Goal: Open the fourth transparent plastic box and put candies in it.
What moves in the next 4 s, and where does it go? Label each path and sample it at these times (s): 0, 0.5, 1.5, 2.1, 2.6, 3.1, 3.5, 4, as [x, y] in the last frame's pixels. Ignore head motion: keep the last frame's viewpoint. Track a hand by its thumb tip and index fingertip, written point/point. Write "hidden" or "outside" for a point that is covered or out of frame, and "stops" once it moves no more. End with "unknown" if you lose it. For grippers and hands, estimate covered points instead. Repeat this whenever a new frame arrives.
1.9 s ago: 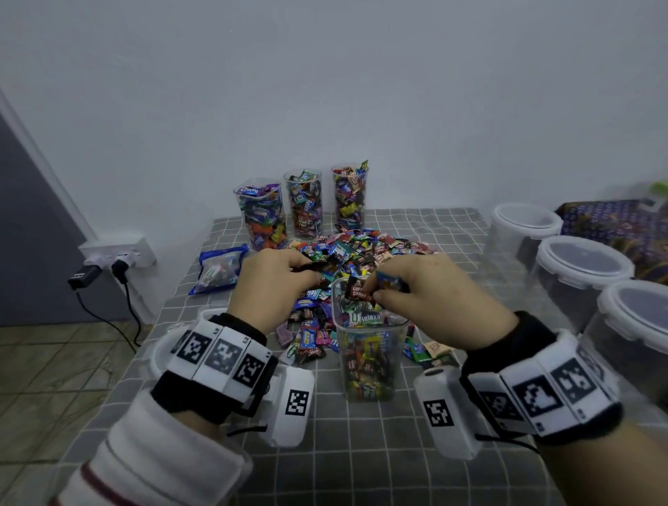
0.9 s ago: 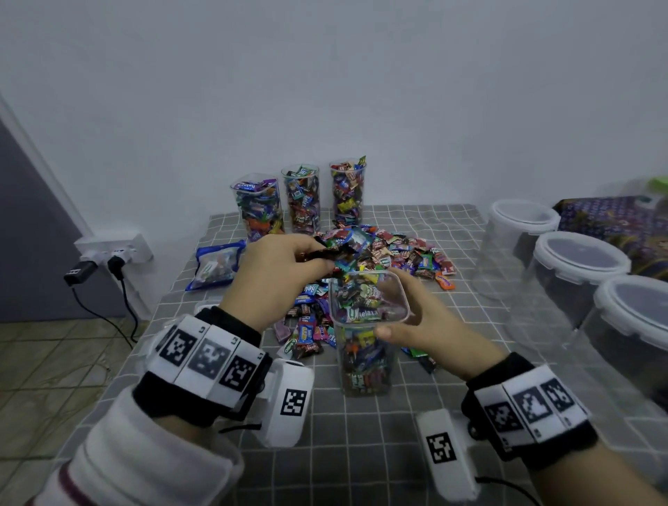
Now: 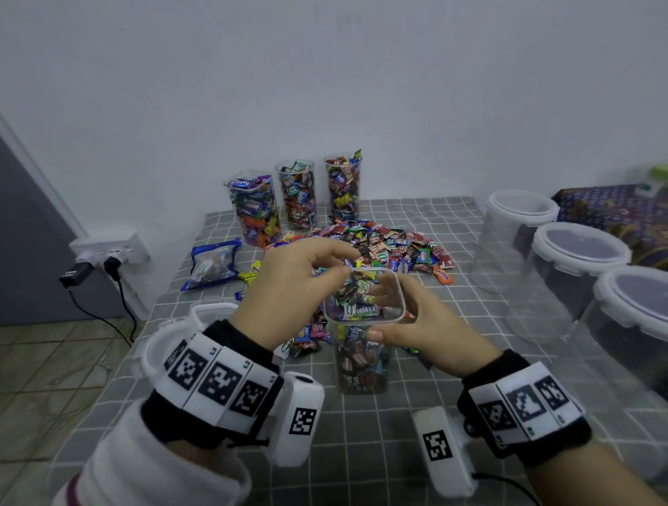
handful of candies with a red wrapper: hidden hidden hidden hidden [309, 314] [302, 295] [297, 251] [307, 245]
handful of candies with a purple wrapper: hidden hidden hidden hidden [406, 337] [416, 317] [412, 246] [351, 286]
left hand: [346, 264]/[361, 254] [311, 332]/[305, 286] [308, 324]/[311, 329] [303, 322]/[305, 325] [308, 314]/[313, 319] [300, 298]/[307, 296] [304, 257]/[313, 254] [322, 252]/[330, 245]
right hand: [360, 336]/[368, 277] [423, 350]/[403, 287] [399, 329]/[389, 328] [408, 319]/[403, 322] [413, 361]/[395, 325] [426, 322]/[423, 326] [406, 250]/[397, 249] [347, 289]/[337, 281]

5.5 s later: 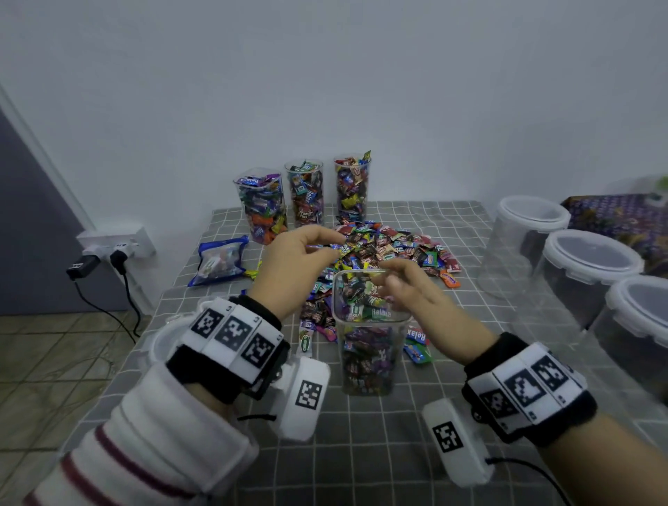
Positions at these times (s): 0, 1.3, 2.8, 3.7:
handful of candies with a yellow wrapper: hidden hidden [405, 224] [371, 343]
left hand: [337, 249]/[349, 241] [337, 297]/[335, 299] [323, 236]/[322, 243] [322, 244]/[326, 250]
right hand: [378, 281]/[372, 269] [376, 295]/[379, 298] [402, 237]/[401, 238] [373, 292]/[389, 243]

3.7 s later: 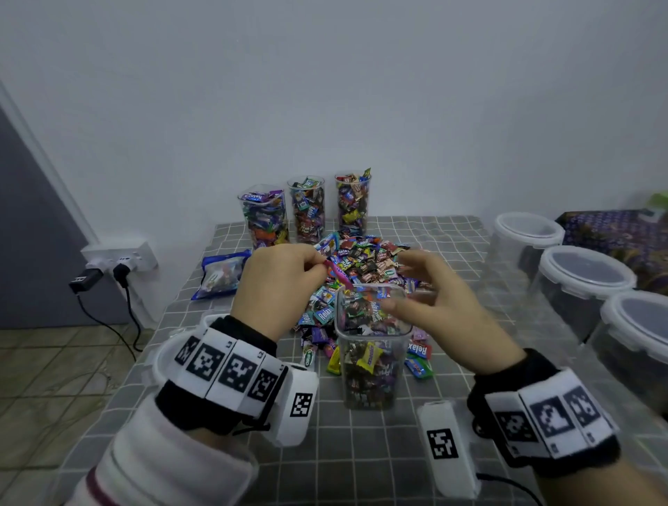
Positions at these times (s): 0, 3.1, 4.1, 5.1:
left hand: [324, 260]/[328, 265] [336, 307]/[330, 313] [327, 261]/[326, 255] [326, 273]/[327, 262]
right hand: [374, 307]/[390, 258] [378, 322]/[370, 314] [413, 275]/[408, 268] [386, 290]/[363, 267]

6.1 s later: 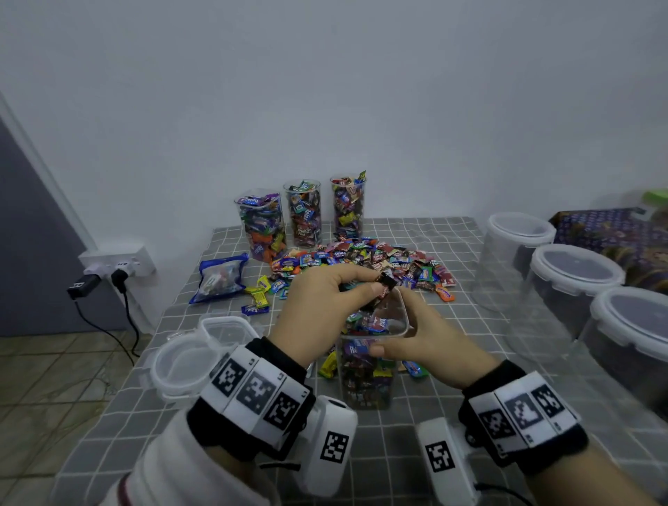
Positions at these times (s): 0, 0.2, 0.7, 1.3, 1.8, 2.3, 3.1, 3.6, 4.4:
handful of candies with a black wrapper: [382, 285] [387, 297] [377, 319] [377, 319] [377, 319] [377, 319] [377, 319] [377, 319] hidden
handful of candies with a pink wrapper: hidden hidden hidden hidden hidden hidden [314, 316] [310, 283] [313, 270]
handful of candies with red and green wrappers: hidden hidden hidden hidden hidden hidden [410, 311] [420, 256] [363, 322]
left hand: [379, 283]/[384, 273] [378, 283]/[389, 278] [340, 260]/[348, 250] [314, 368]/[319, 306] [322, 349]/[334, 307] [322, 332]/[320, 337] [315, 313]/[316, 320] [318, 283]/[322, 285] [328, 269]/[331, 270]
right hand: [368, 351]/[368, 293] [367, 353]/[367, 290] [362, 367]/[367, 291] [417, 369]/[400, 306] [390, 370]/[375, 335] [388, 340]/[392, 349] [403, 314]/[406, 321] [417, 254]/[409, 261] [361, 288]/[360, 289]

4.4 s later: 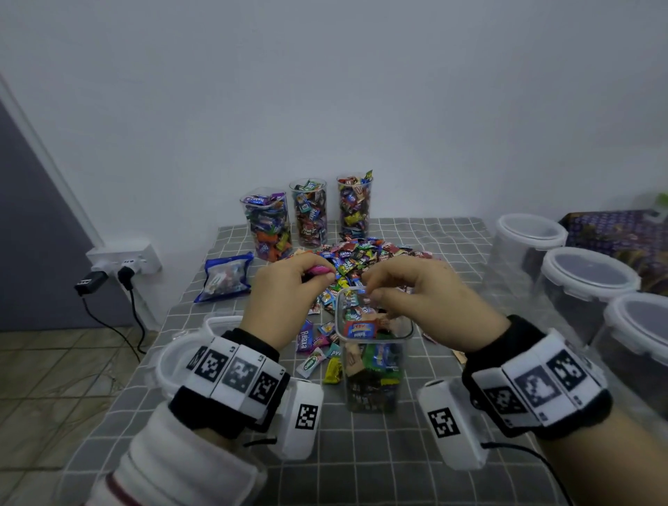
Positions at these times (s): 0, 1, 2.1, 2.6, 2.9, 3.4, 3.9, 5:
handful of candies with a pink wrapper: [319, 271] [379, 296] [371, 334] stops
handful of candies with a teal wrapper: hidden hidden hidden hidden hidden hidden [326, 309] [324, 284]
left hand: [334, 271]/[337, 272] [398, 296]/[407, 286] [337, 336]/[332, 304] [354, 319]/[362, 293] unknown
right hand: [368, 290]/[367, 292] [366, 354]/[375, 282] [393, 348]/[405, 280] [365, 316]/[368, 273] [360, 314]/[357, 281] [377, 304]/[387, 316] [386, 307]/[385, 312] [398, 255]/[393, 261]

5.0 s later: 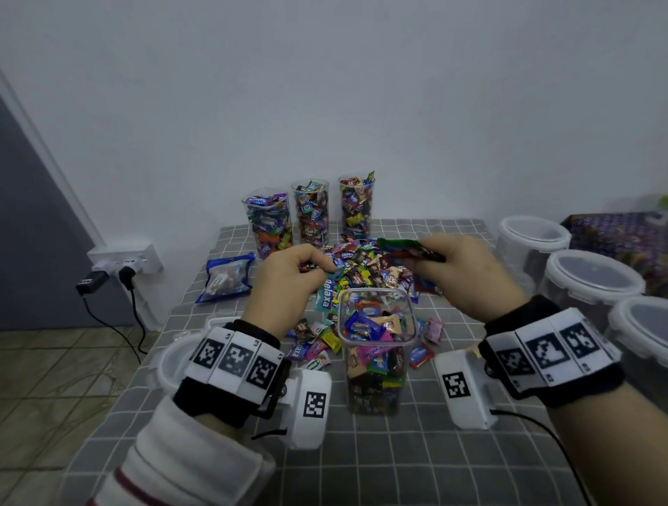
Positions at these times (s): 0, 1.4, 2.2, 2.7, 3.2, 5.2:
pile of wrapped candies: [363, 271] [363, 271] [367, 269] [363, 277] [361, 288] [368, 311]
handful of candies with a teal wrapper: [327, 286] [380, 306] [380, 319] stops
handful of candies with a green wrapper: [407, 249] hidden [352, 324] stops
left hand: [320, 274]/[334, 274] [383, 297]/[404, 296] [333, 262]/[322, 252] [347, 255]/[315, 246] [355, 262]/[341, 245] [360, 265]/[356, 258]
right hand: [402, 257]/[396, 263] [378, 358]/[381, 286] [405, 281]/[418, 258] [402, 253]/[426, 252] [366, 257]/[377, 246] unknown

